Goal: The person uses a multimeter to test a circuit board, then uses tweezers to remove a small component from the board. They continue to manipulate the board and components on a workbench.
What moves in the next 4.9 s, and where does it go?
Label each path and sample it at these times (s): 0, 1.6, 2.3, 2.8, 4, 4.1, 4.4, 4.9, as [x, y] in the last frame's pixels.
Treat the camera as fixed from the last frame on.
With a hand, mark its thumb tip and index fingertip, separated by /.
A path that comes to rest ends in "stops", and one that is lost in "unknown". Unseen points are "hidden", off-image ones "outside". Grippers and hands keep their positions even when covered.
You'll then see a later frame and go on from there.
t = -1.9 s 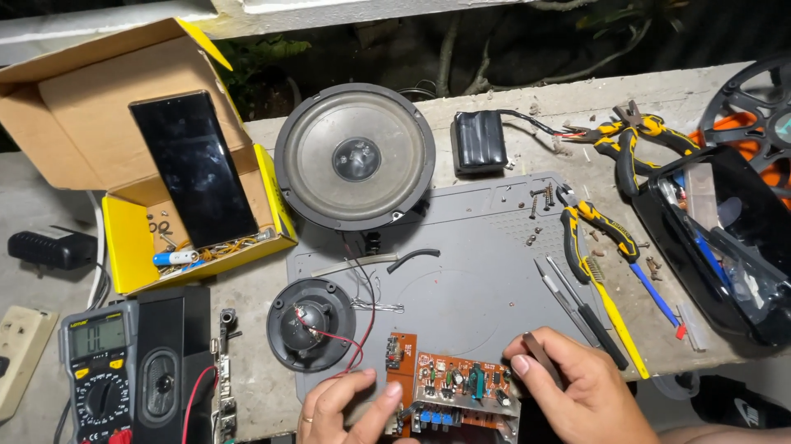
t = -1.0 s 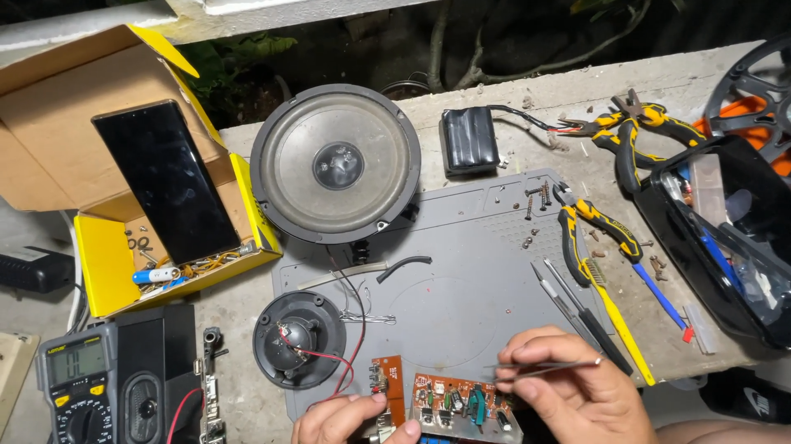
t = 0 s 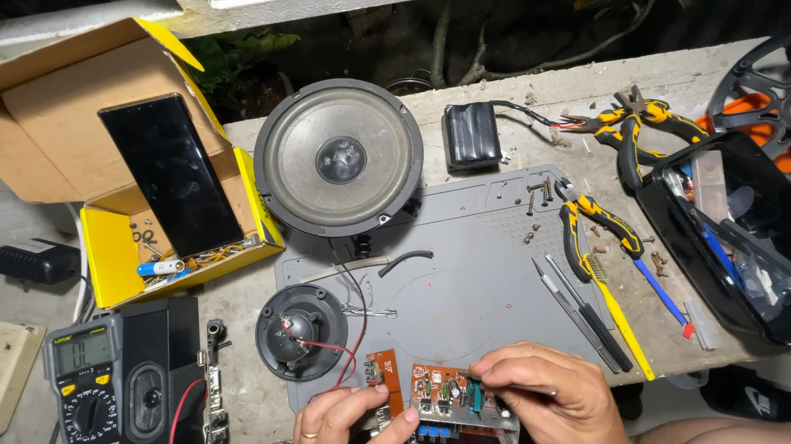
flat metal tweezers: [513, 386] [644, 410] [543, 386] [546, 389] [546, 411] stops
left hand: [413, 412]/[382, 391] outside [459, 419]/[442, 422] [442, 427]/[415, 440] [424, 422]/[415, 429] [424, 423]/[415, 431] [429, 423]/[418, 428] [431, 431]/[418, 434]
right hand: [491, 386]/[488, 381] [604, 425]/[613, 410] [521, 392]/[520, 379] [520, 392]/[524, 386] [519, 403]/[520, 405] [519, 406]/[518, 407] [514, 408]/[514, 409] [517, 414]/[518, 411]

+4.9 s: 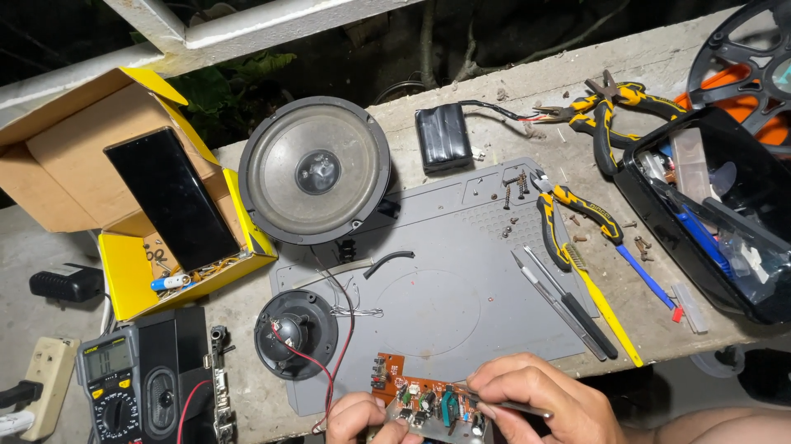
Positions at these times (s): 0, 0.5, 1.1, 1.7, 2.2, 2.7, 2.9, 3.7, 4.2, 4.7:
flat metal tweezers: [508, 402] [505, 410] [504, 405] [503, 402] [508, 405] [511, 400] [508, 402] [509, 406] [511, 394] [513, 374]
left hand: [421, 423]/[408, 426] [420, 424]/[408, 427] [419, 418]/[407, 419] [420, 417]/[409, 420] [409, 421]/[402, 429] [405, 423]/[397, 435] [407, 424]/[391, 426] [422, 433]/[410, 426] [421, 427]/[408, 424] [424, 417]/[413, 416]
right hand: [482, 401]/[484, 398] [475, 410]/[479, 404] [478, 410]/[484, 400] [477, 410]/[486, 396] [486, 412]/[486, 400] [490, 410]/[487, 394] [496, 410]/[488, 400] [492, 413]/[488, 403] [488, 407]/[488, 393] [494, 391]/[494, 375]

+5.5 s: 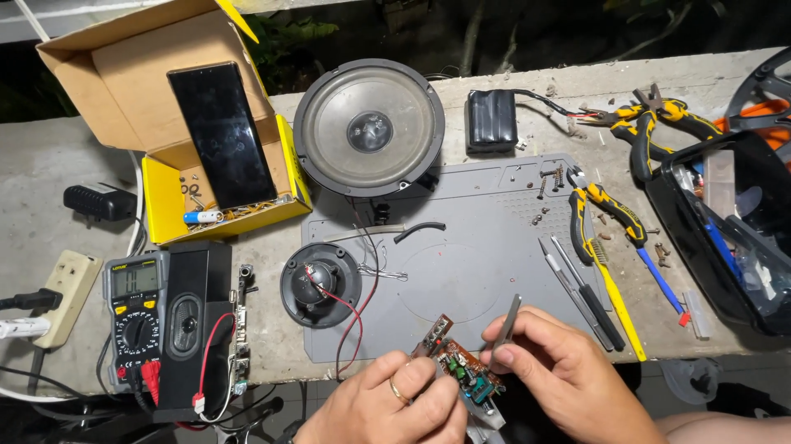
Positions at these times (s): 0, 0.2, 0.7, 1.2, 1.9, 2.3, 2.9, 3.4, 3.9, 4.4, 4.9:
brown circuit board with metal heatsink: [462, 375] [465, 376] [465, 372] [473, 379] [479, 378] [474, 377] [469, 378] [461, 374] stops
flat metal tweezers: [506, 328] [505, 331] [495, 351] [496, 340] [509, 324] [501, 332] [490, 362] [508, 332] [498, 346] [512, 339] [503, 348]
left hand: [451, 393]/[452, 399] [454, 394]/[454, 398] [454, 391]/[457, 392] [458, 393]/[455, 402] [462, 398]/[461, 398] [460, 394]/[458, 397] [451, 381]/[448, 389] [445, 392]/[445, 392] [448, 392]/[448, 393] [437, 386]/[440, 391] [438, 383]/[438, 386]
right hand: [501, 349]/[486, 343] [498, 349]/[486, 345] [492, 361]/[480, 362] [495, 355]/[495, 373] [507, 343]/[492, 349] [498, 348]/[487, 356] [492, 368]/[478, 369] [504, 347]/[484, 352] [493, 357]/[480, 359] [508, 353]/[482, 348] [496, 361]/[480, 354]

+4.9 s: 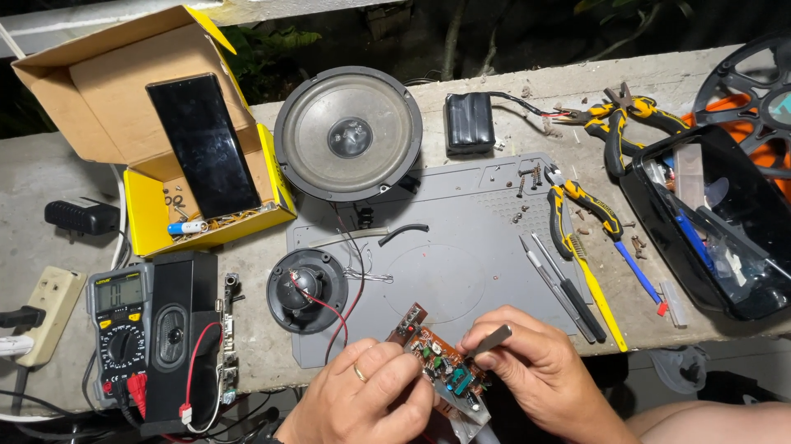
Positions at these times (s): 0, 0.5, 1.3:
flat metal tweezers: [487, 343] [501, 339] [558, 310]
right hand: [480, 356]/[466, 350] [487, 353]/[469, 345] [546, 323]/[525, 312]

